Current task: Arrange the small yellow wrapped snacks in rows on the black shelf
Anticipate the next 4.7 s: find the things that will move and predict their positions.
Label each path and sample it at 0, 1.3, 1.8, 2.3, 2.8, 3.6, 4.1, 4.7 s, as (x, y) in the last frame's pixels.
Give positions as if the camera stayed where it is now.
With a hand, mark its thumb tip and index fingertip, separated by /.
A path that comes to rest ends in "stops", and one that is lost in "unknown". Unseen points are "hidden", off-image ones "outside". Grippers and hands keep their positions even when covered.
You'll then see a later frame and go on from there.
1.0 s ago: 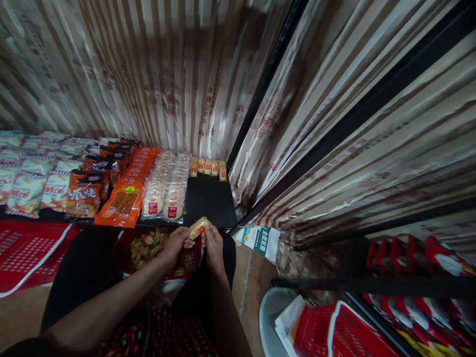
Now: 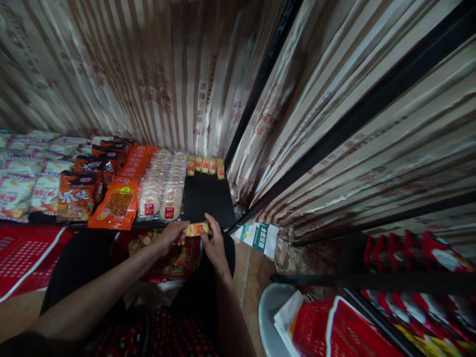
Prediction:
small yellow wrapped snack: (196, 229) (206, 210) (206, 194) (205, 186) (203, 177) (201, 169) stops
right hand: (203, 231)/(205, 215) (207, 213)/(209, 207) (206, 199)/(208, 196) (206, 192)/(208, 189) (205, 182)/(206, 180) (205, 174)/(203, 171) stops

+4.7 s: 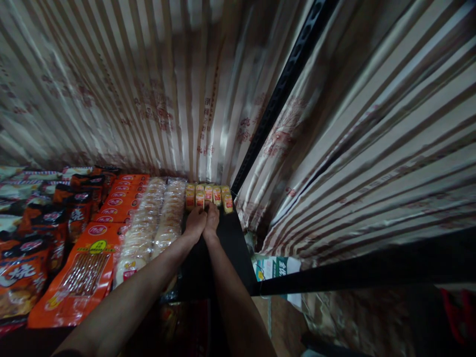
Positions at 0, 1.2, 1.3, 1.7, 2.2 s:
left hand: (205, 215)/(210, 211) (212, 228)/(217, 221) unknown
right hand: (206, 211)/(204, 204) (207, 225)/(204, 216) (208, 230)/(204, 220) (209, 251)/(204, 240) (202, 293)/(196, 281)

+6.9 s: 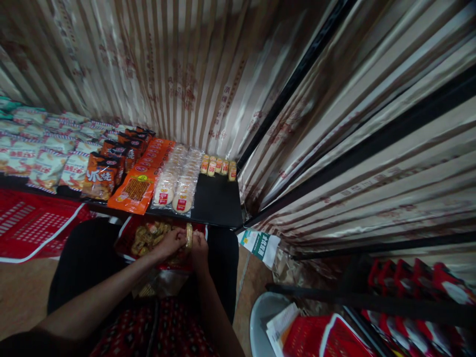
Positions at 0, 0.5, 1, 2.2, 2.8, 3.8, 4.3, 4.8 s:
small yellow wrapped snack: (189, 235) (192, 233) (194, 232) (206, 228) (208, 212) (213, 202) (215, 198) (216, 194)
left hand: (188, 240)/(188, 236) (191, 237)/(189, 234) (190, 234)/(190, 232) (197, 229)/(198, 224) (204, 219)/(200, 215) (208, 214)/(210, 209) (212, 209)/(213, 202) (212, 204)/(214, 199)

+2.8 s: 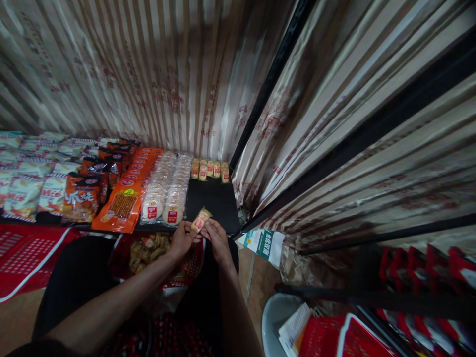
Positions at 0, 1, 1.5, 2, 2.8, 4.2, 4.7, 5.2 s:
small yellow wrapped snack: (200, 221) (206, 210) (208, 204) (209, 200) (211, 192) (213, 173) stops
left hand: (197, 229)/(193, 226) (202, 223)/(204, 217) (205, 218)/(206, 209) (205, 211)/(207, 206) (208, 203)/(209, 197) (212, 181)/(214, 180) (213, 179)/(216, 179) (214, 179)/(218, 178)
right hand: (206, 222)/(205, 221) (208, 212)/(208, 208) (207, 210)/(209, 204) (209, 206)/(210, 201) (212, 198)/(213, 193) (216, 180)/(217, 174) stops

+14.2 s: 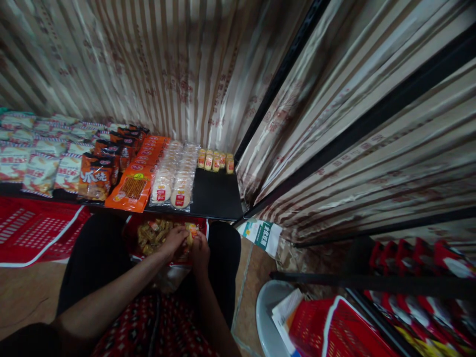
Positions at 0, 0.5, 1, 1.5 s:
small yellow wrapped snack: (191, 234) (200, 221) (207, 210) (213, 203)
left hand: (192, 232)/(189, 234) (198, 223)/(200, 220) (203, 211)/(201, 207) (208, 204)/(211, 200)
right hand: (198, 238)/(195, 232) (206, 228)/(204, 220) (212, 216)/(211, 210) (218, 208)/(216, 204)

